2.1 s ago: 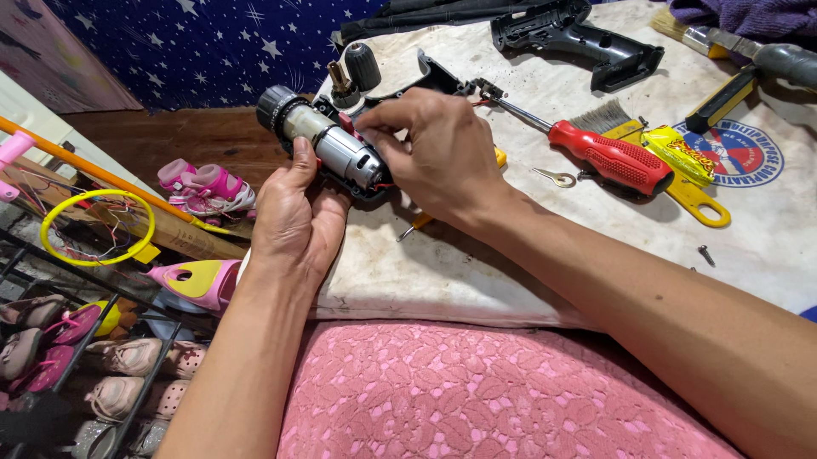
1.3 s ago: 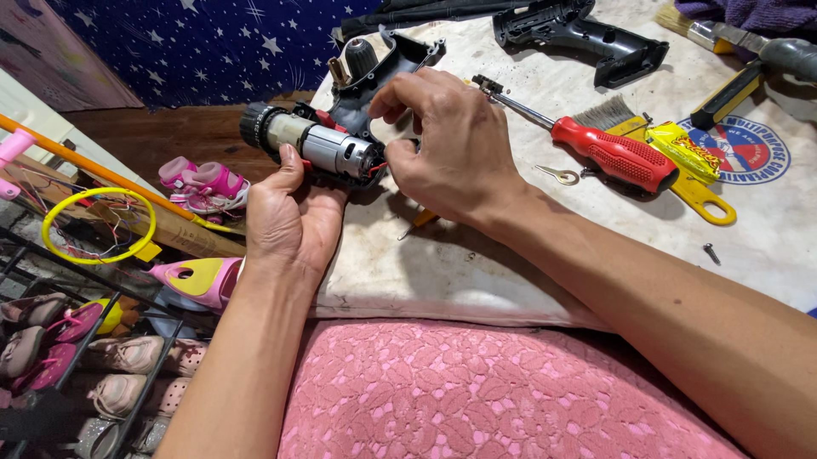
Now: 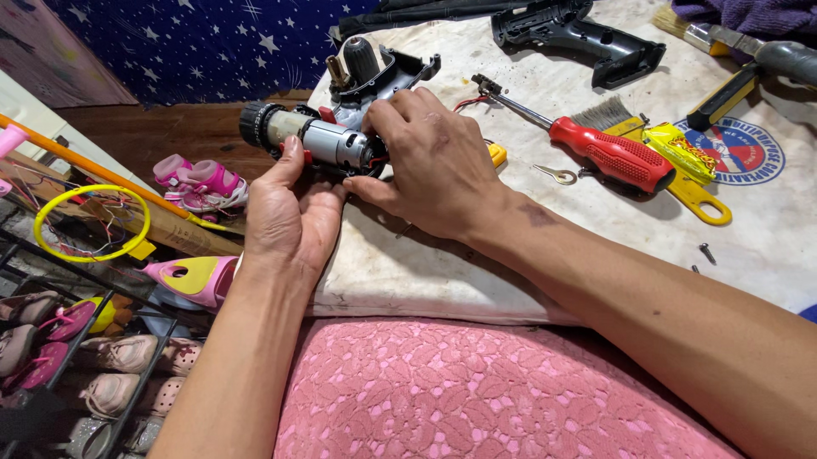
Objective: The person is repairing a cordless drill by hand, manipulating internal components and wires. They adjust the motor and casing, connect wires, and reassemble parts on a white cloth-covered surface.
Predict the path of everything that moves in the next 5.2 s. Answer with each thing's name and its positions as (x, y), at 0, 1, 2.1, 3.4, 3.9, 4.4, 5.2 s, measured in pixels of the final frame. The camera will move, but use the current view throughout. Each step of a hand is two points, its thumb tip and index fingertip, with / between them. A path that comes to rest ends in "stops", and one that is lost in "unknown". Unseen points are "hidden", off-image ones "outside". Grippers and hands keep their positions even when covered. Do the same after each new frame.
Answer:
open drill housing with motor: (342, 133) (336, 134) (345, 146) (350, 155) stops
left hand: (289, 137)/(311, 125) (279, 137)/(300, 120) (286, 132)/(316, 122) (295, 137)/(278, 142) (335, 163)/(339, 150) (322, 160)/(338, 141) (342, 165)/(350, 144)
right hand: (353, 189)/(372, 128) (427, 125)/(435, 129) (378, 180)/(391, 161) (400, 176)/(393, 164) (393, 205)/(393, 171) (397, 191)/(404, 174) (406, 181)/(399, 161)

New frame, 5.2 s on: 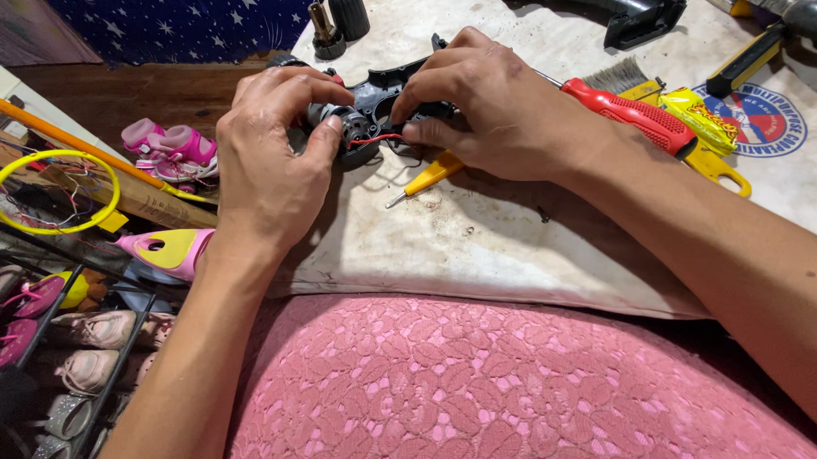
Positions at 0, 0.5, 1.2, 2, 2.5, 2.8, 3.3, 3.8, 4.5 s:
open drill housing with motor: (350, 112) (358, 107) (360, 100) (364, 96) (362, 87) (351, 85) (340, 76) (343, 88) (362, 81)
black trigger switch with wires: (431, 117) (431, 115) (449, 85) (443, 78) (446, 75) (450, 88) (446, 103) (466, 89) (449, 47)
left hand: (334, 124)/(343, 99) (368, 145)/(365, 132) (358, 160)/(364, 146) (397, 142)/(363, 147) (383, 120)/(383, 124) (378, 121)/(384, 122) (380, 126)/(384, 116) (383, 130)/(376, 134) (382, 114)/(364, 109)
right hand: (405, 143)/(397, 120) (427, 146)/(414, 102) (430, 110)/(431, 51) (421, 115)/(425, 49) (426, 114)/(434, 43) (447, 131)/(444, 55) (446, 146)/(448, 78) (439, 134)/(457, 79) (436, 93)/(423, 61)

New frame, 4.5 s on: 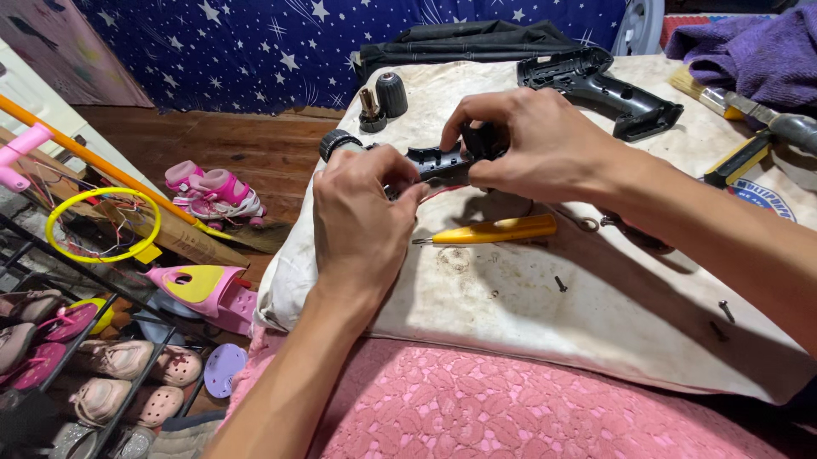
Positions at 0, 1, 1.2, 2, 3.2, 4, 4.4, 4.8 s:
open drill housing with motor: (411, 163) (403, 172) (399, 180) (392, 179) (387, 175) stops
black trigger switch with wires: (485, 142) (478, 203) (474, 208) (467, 207) stops
left hand: (425, 191)/(411, 186) (429, 199)/(414, 187) (422, 202)/(407, 176) (395, 197)/(381, 162) (405, 199)/(374, 139) (404, 182)/(377, 150) stops
right hand: (472, 177)/(461, 149) (433, 193)/(442, 187) (426, 196)/(431, 187) (427, 193)/(429, 181) (422, 190)/(429, 180) stops

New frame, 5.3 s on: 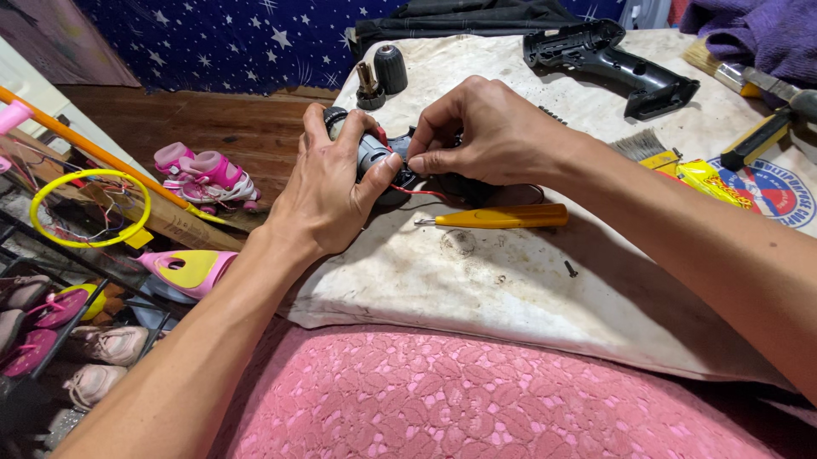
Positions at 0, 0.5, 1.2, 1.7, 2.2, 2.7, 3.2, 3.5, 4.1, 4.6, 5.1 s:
open drill housing with motor: (380, 152) (380, 151) (380, 147) (379, 151) (377, 156) (375, 156) (374, 158) (372, 159) (369, 149) (370, 141) (382, 127)
left hand: (400, 158)/(370, 129) (398, 158)/(369, 129) (399, 154)/(372, 128) (396, 171)/(372, 128) (321, 129)/(294, 112) (315, 151)/(325, 172) (340, 142)/(345, 170) (339, 138)/(345, 167) (349, 117)/(361, 143) (364, 115)/(366, 126) (380, 107)/(367, 123)
right hand: (415, 168)/(417, 162) (416, 166)/(418, 162) (420, 164)/(417, 161) (418, 172)/(418, 166) (421, 158)/(411, 153) (435, 136)/(421, 109) (420, 164)/(421, 129) (409, 169)/(419, 134) (406, 171)/(422, 127) (402, 163)/(418, 117) (403, 156)/(430, 128)

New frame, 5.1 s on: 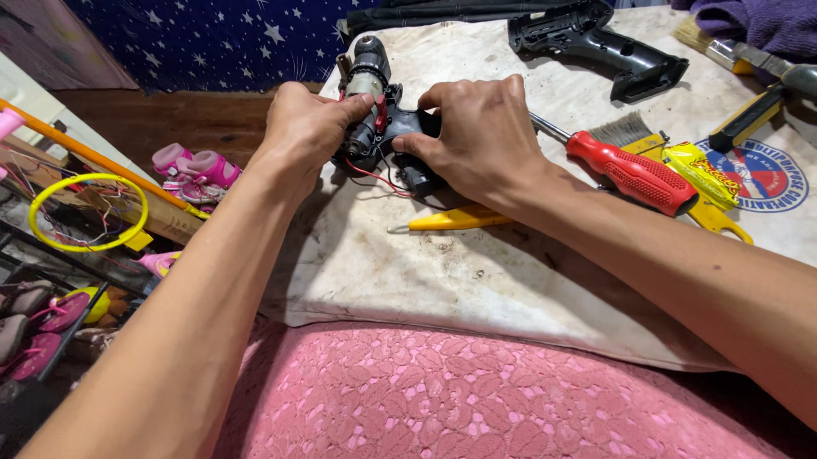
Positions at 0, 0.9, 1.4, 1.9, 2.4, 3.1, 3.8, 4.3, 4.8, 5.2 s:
open drill housing with motor: (375, 120) (372, 105) (365, 108) (365, 98) (366, 95) (364, 97) (363, 106) (366, 101) (364, 105) (372, 102)
left hand: (373, 99)/(361, 116) (369, 104)/(347, 112) (358, 103)/(345, 110) (371, 115)/(331, 119) (374, 113)/(331, 121) (373, 117)/(331, 119) (361, 131)/(359, 84) (355, 118)/(368, 64) (357, 114)/(372, 61) (358, 111)/(376, 65)
right hand: (397, 148)/(424, 119) (391, 137)/(407, 114) (383, 107)/(388, 91) (382, 97)/(389, 89) (385, 91)/(378, 77) (386, 91)/(378, 79) (365, 101)/(386, 48) (371, 97)/(383, 43) (372, 102)/(385, 50) (388, 81)/(393, 79)

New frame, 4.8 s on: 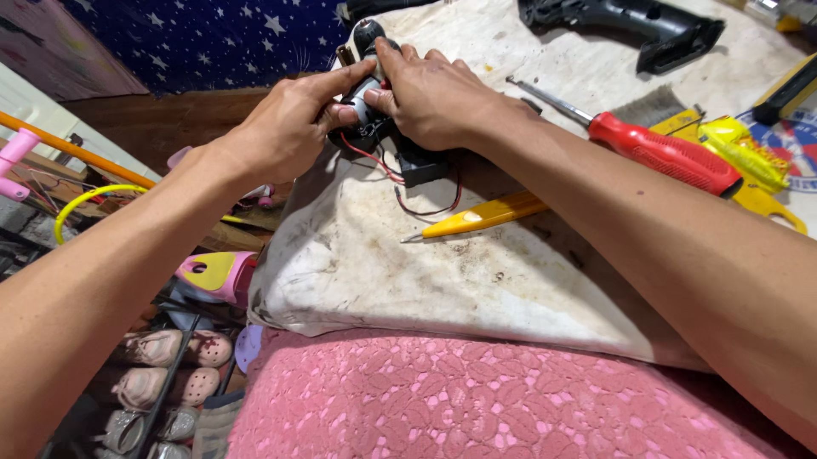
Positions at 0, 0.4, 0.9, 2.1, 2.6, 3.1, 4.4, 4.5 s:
black trigger switch with wires: (423, 162) (423, 162) (423, 154) (426, 95) (423, 150) (422, 163) stops
left hand: (358, 113)/(370, 55) (359, 110)/(374, 59) (357, 108)/(374, 56) (356, 107)/(375, 57) (357, 108)/(373, 58) (357, 108)/(370, 60) (348, 88)/(356, 101) (348, 88)/(355, 97)
right hand: (373, 98)/(384, 42) (388, 76)/(393, 72) (422, 199)/(415, 137) (421, 124)/(466, 76) (373, 123)/(392, 83) (386, 110)/(374, 108) (376, 87)/(394, 55) (374, 87)/(392, 51)

